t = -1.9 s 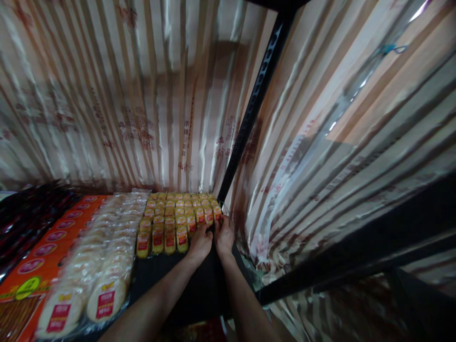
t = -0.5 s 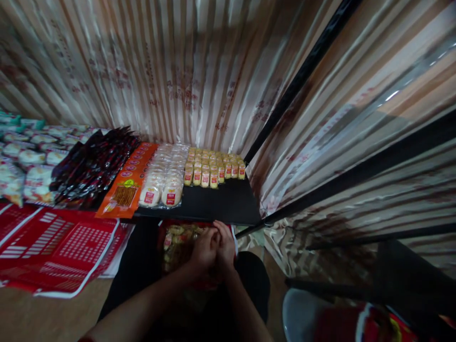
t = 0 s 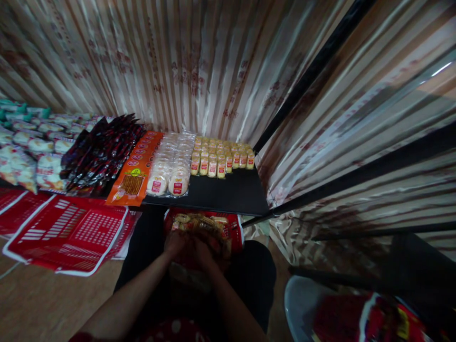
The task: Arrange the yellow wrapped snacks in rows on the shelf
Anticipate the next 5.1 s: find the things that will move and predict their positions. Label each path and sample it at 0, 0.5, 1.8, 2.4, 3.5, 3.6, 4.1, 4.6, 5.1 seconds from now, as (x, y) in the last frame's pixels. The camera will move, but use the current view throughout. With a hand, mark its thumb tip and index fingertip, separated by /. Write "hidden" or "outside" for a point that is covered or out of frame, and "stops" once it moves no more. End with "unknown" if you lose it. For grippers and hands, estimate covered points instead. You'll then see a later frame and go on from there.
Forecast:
yellow wrapped snack with red label: hidden hidden (208, 232) (233, 206) (248, 165) (247, 165) (246, 165) (247, 159) (247, 157)
left hand: (186, 236)/(186, 238) (185, 239)/(184, 236) (208, 226)/(207, 222) (227, 203)/(228, 201) (240, 173)/(243, 169) (240, 173)/(243, 168) (240, 175)/(242, 170) (236, 175)/(239, 169) (236, 175)/(240, 168)
right hand: (193, 245)/(188, 240) (192, 245)/(186, 237) (212, 233)/(208, 225) (228, 214)/(233, 204) (242, 171)/(244, 167) (242, 171)/(243, 167) (241, 173)/(242, 166) (239, 170)/(240, 164) (238, 168)/(239, 163)

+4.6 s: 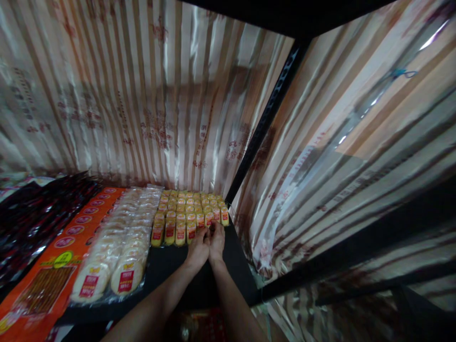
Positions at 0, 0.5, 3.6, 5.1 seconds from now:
yellow wrapped snack with red label: hidden hidden outside (221, 224)
left hand: (206, 239)/(209, 229) (206, 240)/(210, 229) outside/(178, 335) (216, 236)/(215, 225)
right hand: (210, 231)/(210, 221) (209, 228)/(210, 221) outside (221, 231)/(224, 224)

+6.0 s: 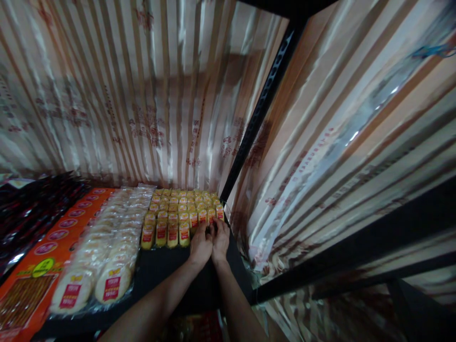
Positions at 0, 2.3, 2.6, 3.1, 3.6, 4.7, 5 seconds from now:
yellow wrapped snack with red label: hidden outside outside outside outside (214, 246) (221, 235)
left hand: (207, 236)/(208, 223) outside outside outside outside/(169, 329) (208, 253)/(209, 238) (214, 248)/(218, 236)
right hand: (214, 226)/(213, 219) outside outside outside outside/(192, 329) (213, 257)/(218, 246) (219, 244)/(225, 235)

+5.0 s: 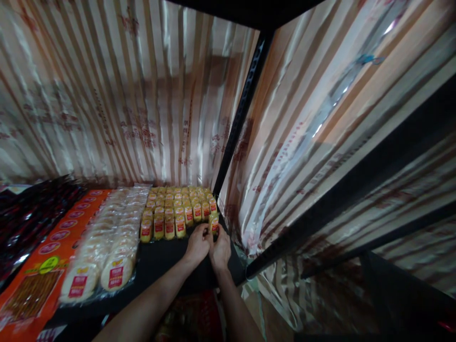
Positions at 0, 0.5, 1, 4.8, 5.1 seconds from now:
yellow wrapped snack with red label: (214, 224) (216, 212) (213, 209) stops
yellow wrapped snack with red label: hidden hidden hidden outside (161, 323)
left hand: (208, 236)/(211, 225) (209, 226)/(210, 218) (209, 226)/(209, 218) outside/(140, 331) (153, 338)/(155, 310)
right hand: (213, 232)/(218, 224) (215, 219)/(221, 211) (213, 216)/(217, 209) outside/(150, 336) outside/(167, 321)

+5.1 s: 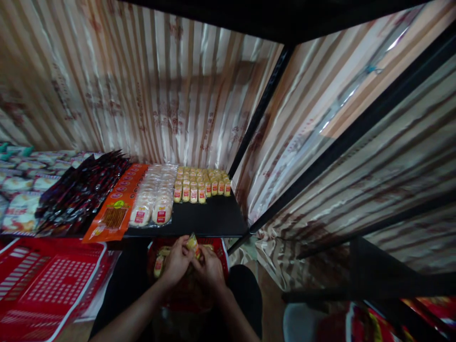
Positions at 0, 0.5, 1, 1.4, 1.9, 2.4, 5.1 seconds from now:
yellow wrapped snack with red label: (193, 245) (210, 222) (215, 201) (213, 195) stops
left hand: (190, 249)/(189, 238) (207, 224)/(208, 214) (210, 208)/(214, 202) (208, 204)/(211, 198) (208, 203)/(212, 198) (210, 203)/(213, 199) (161, 260)/(161, 263)
right hand: (194, 257)/(196, 246) (211, 231)/(213, 220) (214, 203)/(218, 200) (212, 198)/(216, 194) (212, 200)/(213, 193) (213, 203)/(214, 194) unknown

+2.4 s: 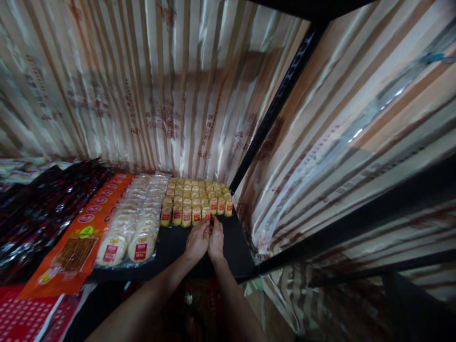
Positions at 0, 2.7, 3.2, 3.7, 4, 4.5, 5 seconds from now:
yellow wrapped snack with red label: hidden hidden hidden hidden (181, 303) (210, 265) (220, 229)
left hand: (206, 230)/(210, 223) (140, 305)/(141, 305) (141, 302)/(142, 299) (160, 321)/(160, 310) (177, 327)/(178, 315) (203, 280)/(206, 269) (214, 242)/(218, 235)

